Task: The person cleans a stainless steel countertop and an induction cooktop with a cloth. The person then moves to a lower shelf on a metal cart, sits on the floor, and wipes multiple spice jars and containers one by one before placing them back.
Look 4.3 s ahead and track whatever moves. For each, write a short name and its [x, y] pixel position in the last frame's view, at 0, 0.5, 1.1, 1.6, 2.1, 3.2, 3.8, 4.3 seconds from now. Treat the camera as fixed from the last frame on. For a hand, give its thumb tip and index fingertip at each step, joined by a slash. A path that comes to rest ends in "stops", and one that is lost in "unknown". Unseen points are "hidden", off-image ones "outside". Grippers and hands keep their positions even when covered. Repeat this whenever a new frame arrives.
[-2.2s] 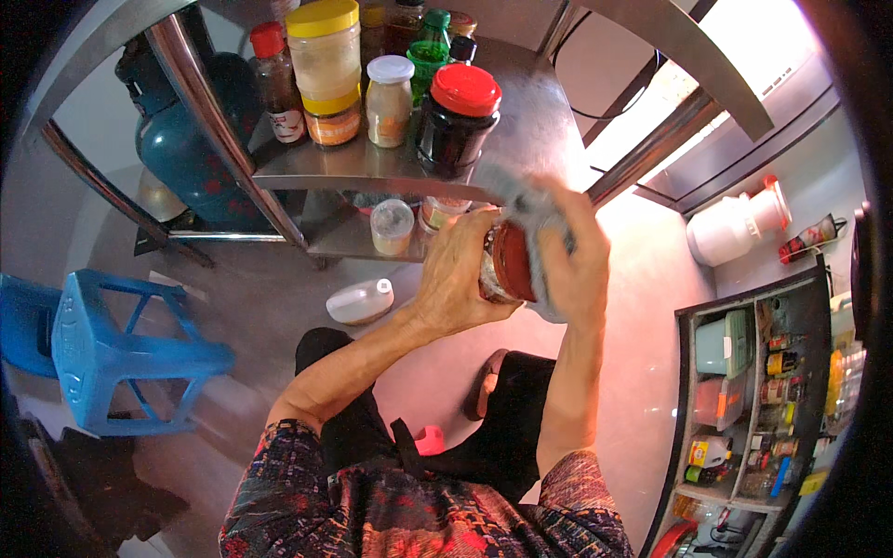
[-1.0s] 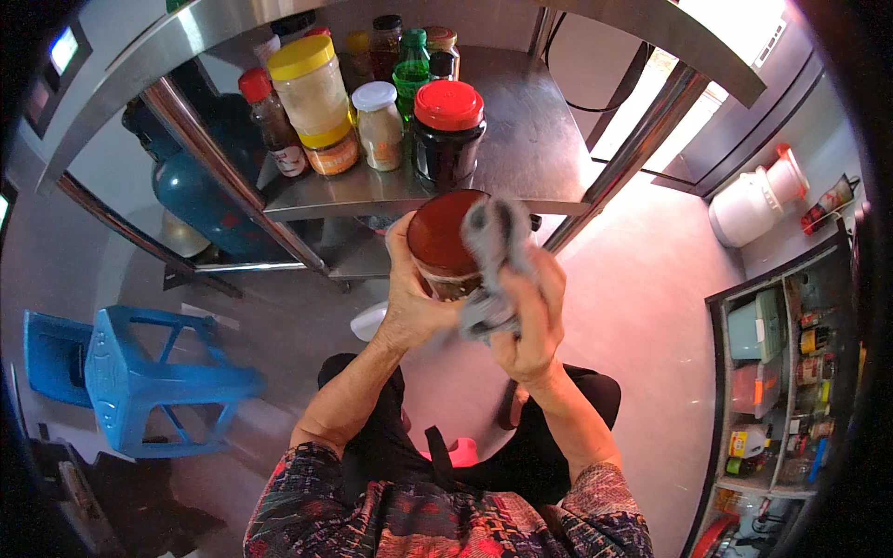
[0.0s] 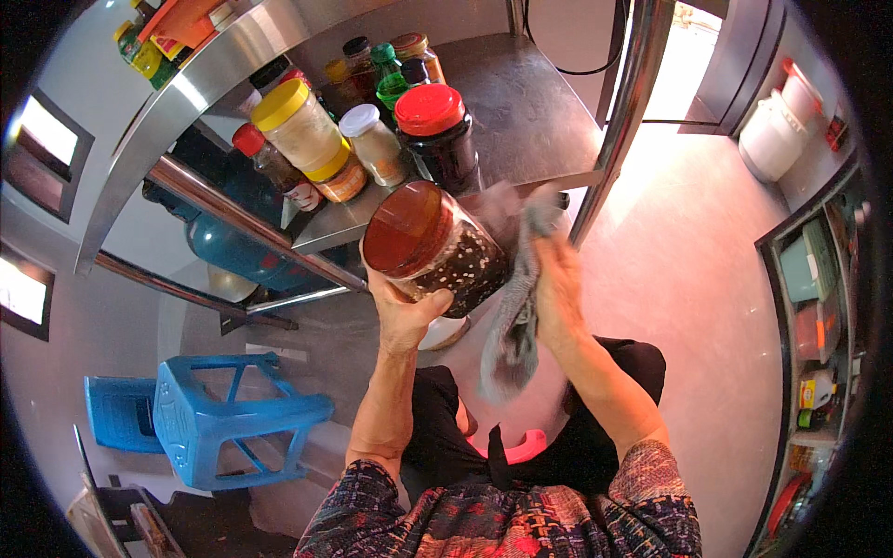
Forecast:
gray cleaning cloth: [520, 286] [548, 236] [531, 317] [535, 248] [534, 231] [558, 244] [557, 240] [534, 305]
clear jar with reddish-brown lid: [435, 248] [490, 270] [487, 254] [469, 246] [474, 273] [517, 292] [531, 308] [545, 357]
left hand: [451, 293]/[399, 223] [514, 335]/[455, 232] [498, 311]/[445, 218] [425, 261]/[464, 229] [430, 293]/[459, 239] [491, 307]/[493, 251] [537, 345]/[485, 238] [538, 393]/[505, 249]
right hand: [525, 246]/[520, 234] [545, 240]/[538, 208] [543, 238]/[533, 216] [535, 255]/[543, 227] [535, 250]/[526, 215] [559, 265]/[564, 224] [574, 251]/[567, 225] [550, 317]/[533, 290]

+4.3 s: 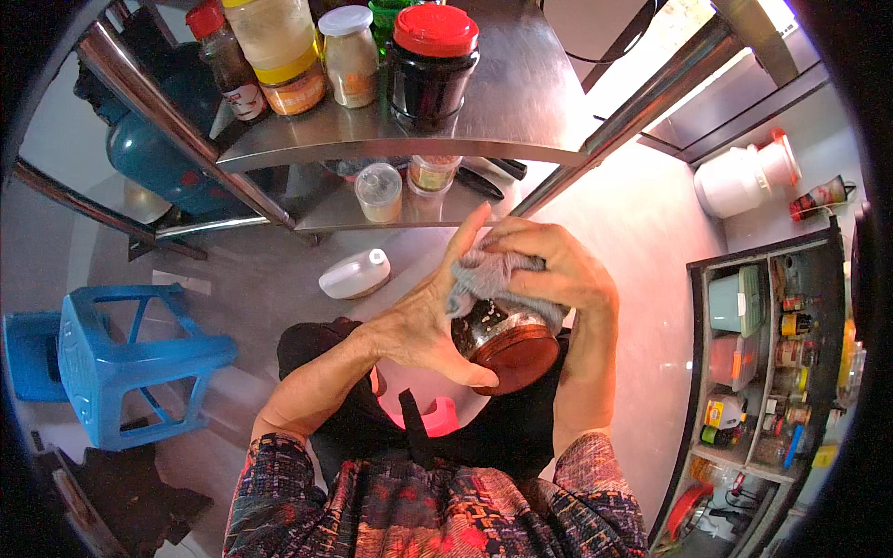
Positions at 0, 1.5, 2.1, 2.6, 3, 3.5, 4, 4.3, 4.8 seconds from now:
gray cleaning cloth: [495, 276] [465, 314] [476, 311] [480, 214] [488, 205] [454, 280] [469, 289] [458, 208] [472, 220]
clear jar with reddish-brown lid: [505, 339] [460, 219] [454, 243] [397, 201] [394, 198] [409, 203] [429, 217] [382, 195] [375, 204]
left hand: [490, 377]/[478, 207] [450, 264]/[414, 176] [468, 318]/[404, 177] [396, 235]/[374, 178] [404, 250]/[357, 181] [391, 228]/[355, 166] [438, 297]/[376, 164] [410, 237]/[376, 184] [335, 243]/[336, 176]
right hand: [512, 294]/[495, 260] [511, 229]/[476, 224] [517, 210]/[495, 194] [447, 294]/[475, 252] [458, 268]/[496, 234] [496, 214]/[454, 192] [505, 211]/[469, 193] [426, 278]/[462, 238] [485, 210]/[453, 185]

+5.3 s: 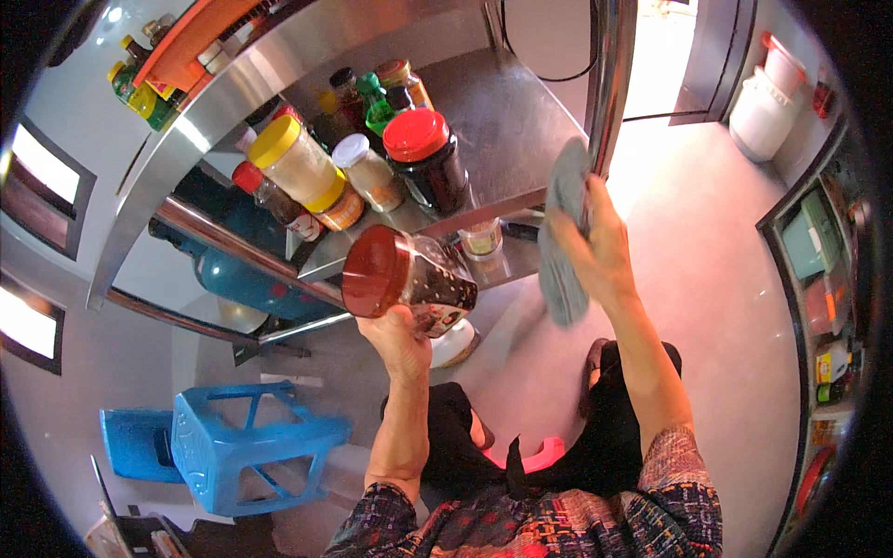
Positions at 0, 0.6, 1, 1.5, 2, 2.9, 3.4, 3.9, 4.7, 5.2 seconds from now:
gray cleaning cloth: [564, 237] [454, 116] [545, 98] [522, 129] [485, 98] [533, 113] [480, 133] [544, 168] [593, 242] [547, 257]
clear jar with reddish-brown lid: [409, 278] [447, 283] [455, 291] [453, 299] [467, 299] [428, 299] [407, 289] [452, 284] [517, 105] [510, 77]
left hand: [396, 301]/[377, 270] [452, 307]/[412, 265] [465, 321]/[415, 275] [457, 332]/[413, 280] [475, 332]/[426, 283] [427, 317]/[396, 280] [405, 307]/[381, 276] [469, 302]/[431, 261] [531, 94]/[489, 84] [531, 67]/[473, 56]
right hand: [548, 217]/[557, 195] [476, 149]/[460, 133] [517, 95]/[520, 84] [522, 161]/[533, 144] [471, 106]/[464, 99] [533, 141]/[535, 127] [485, 181]/[481, 150] [555, 198]/[556, 183] [598, 234]/[600, 232] [564, 271]/[574, 266]

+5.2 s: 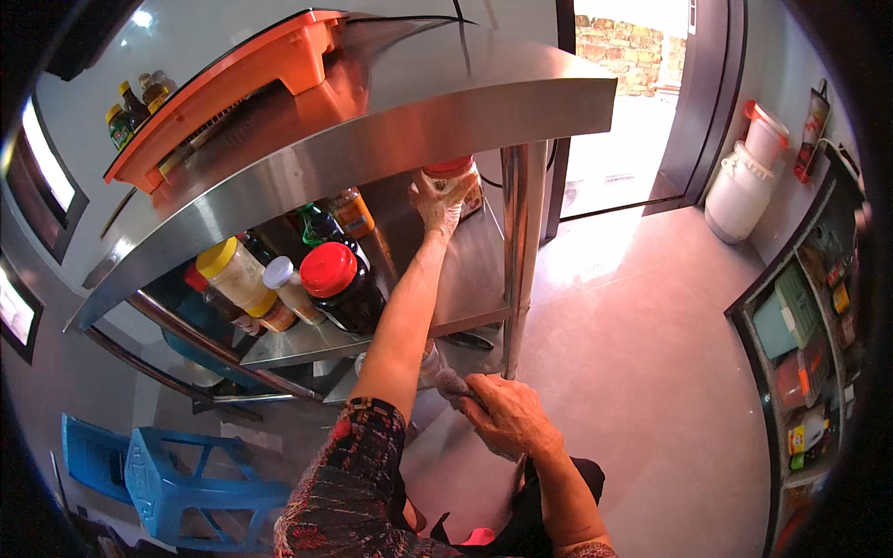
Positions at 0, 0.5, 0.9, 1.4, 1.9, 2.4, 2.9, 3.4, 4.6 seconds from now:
gray cleaning cloth: [451, 385] [484, 384] [480, 375] [515, 347] [401, 367] [379, 394] [448, 387] [394, 367] [439, 453]
dark jar with bright red lid: [342, 286] [342, 286] [338, 283] [362, 321] [419, 407] [401, 421] [411, 408] [367, 385] [407, 386]
left hand: [474, 177]/[421, 162] [486, 267]/[427, 225] [380, 289]/[308, 288] [403, 331]/[326, 311] [461, 415]/[410, 371] [443, 427]/[395, 367] [440, 440]/[394, 368] [410, 420]/[363, 355] [448, 425]/[367, 348]
right hand: [466, 400]/[479, 394] [487, 386]/[503, 382] [483, 359]/[489, 342] [522, 340]/[533, 317] [412, 386]/[419, 362] [390, 415]/[400, 408] [452, 351]/[433, 343] [389, 420]/[404, 366] [479, 376]/[451, 354]

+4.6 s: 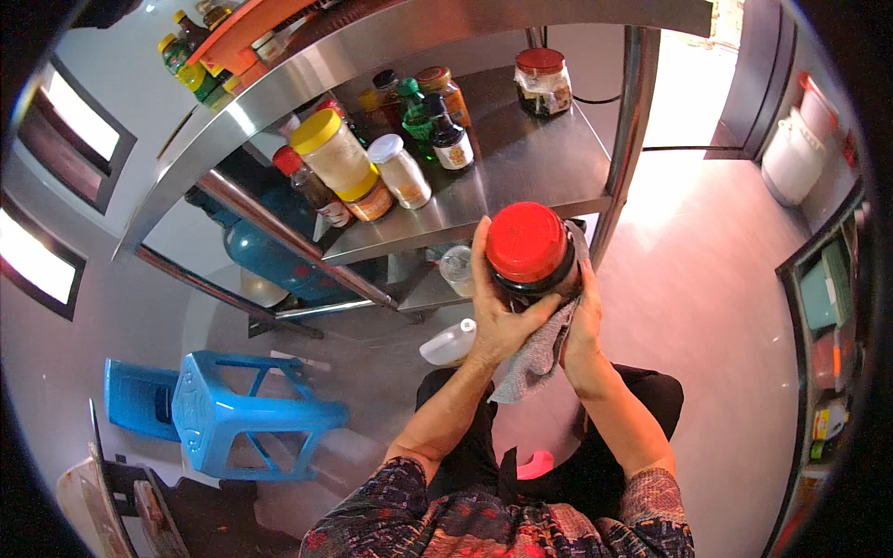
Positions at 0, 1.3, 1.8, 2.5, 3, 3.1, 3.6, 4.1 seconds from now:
gray cleaning cloth: [544, 342] [529, 305] [519, 285] [524, 251] [531, 300] [528, 299] [568, 249] [514, 240]
dark jar with bright red lid: [532, 255] [479, 268] [477, 262] [505, 300] [483, 277] [473, 271] [540, 299] [528, 298]
left hand: [566, 301]/[485, 221] [519, 314]/[451, 238] [521, 302]/[454, 241] [528, 337]/[494, 259] [517, 315]/[450, 246] [510, 301]/[438, 243] [563, 351]/[500, 242] [558, 354]/[496, 252]
right hand: [589, 257]/[560, 237] [549, 260]/[516, 255] [532, 275]/[536, 251] [554, 293]/[542, 237] [538, 268]/[520, 244] [537, 279]/[525, 254] [589, 270]/[580, 223] [579, 272]/[542, 266]

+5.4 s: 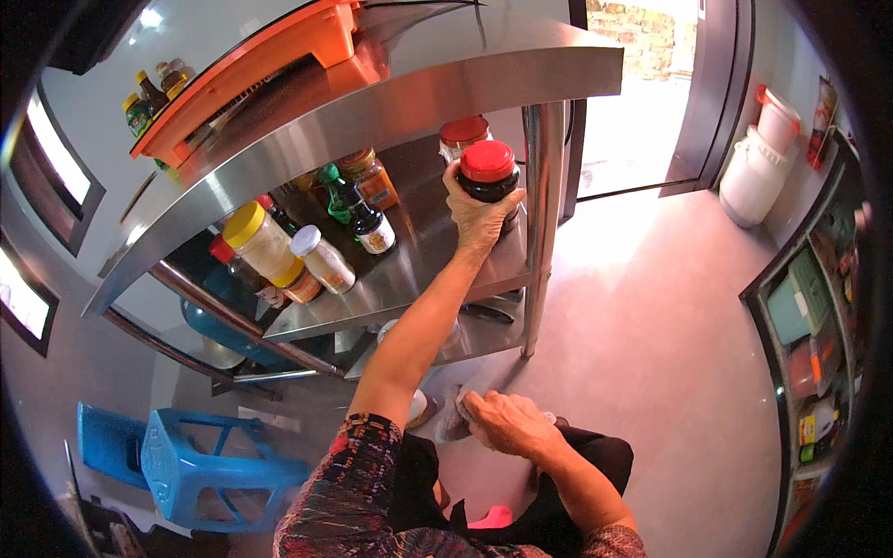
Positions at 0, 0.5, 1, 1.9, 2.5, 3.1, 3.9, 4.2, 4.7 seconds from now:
gray cleaning cloth: [455, 416] [458, 422] [465, 404] [474, 367] [471, 373] [470, 373] [404, 351] [444, 320] [455, 333]
tall yellow-lidded jar of pale powder: [264, 243] [264, 243] [264, 243] [259, 240] [257, 239] [255, 239] [388, 333] [443, 366] [464, 383]
left hand: [523, 193]/[462, 162] [522, 182]/[450, 153] [421, 308]/[369, 288] [287, 235]/[226, 245] [287, 228]/[224, 238] [287, 234]/[230, 241] [469, 367]/[434, 327] [461, 385]/[426, 333] [470, 407]/[451, 350]
right hand: [475, 424]/[479, 406] [480, 431]/[481, 412] [497, 404]/[504, 390] [492, 379]/[496, 358] [491, 381]/[492, 360] [489, 383]/[492, 361] [425, 362]/[436, 335] [456, 326]/[460, 297] [463, 324]/[463, 314]

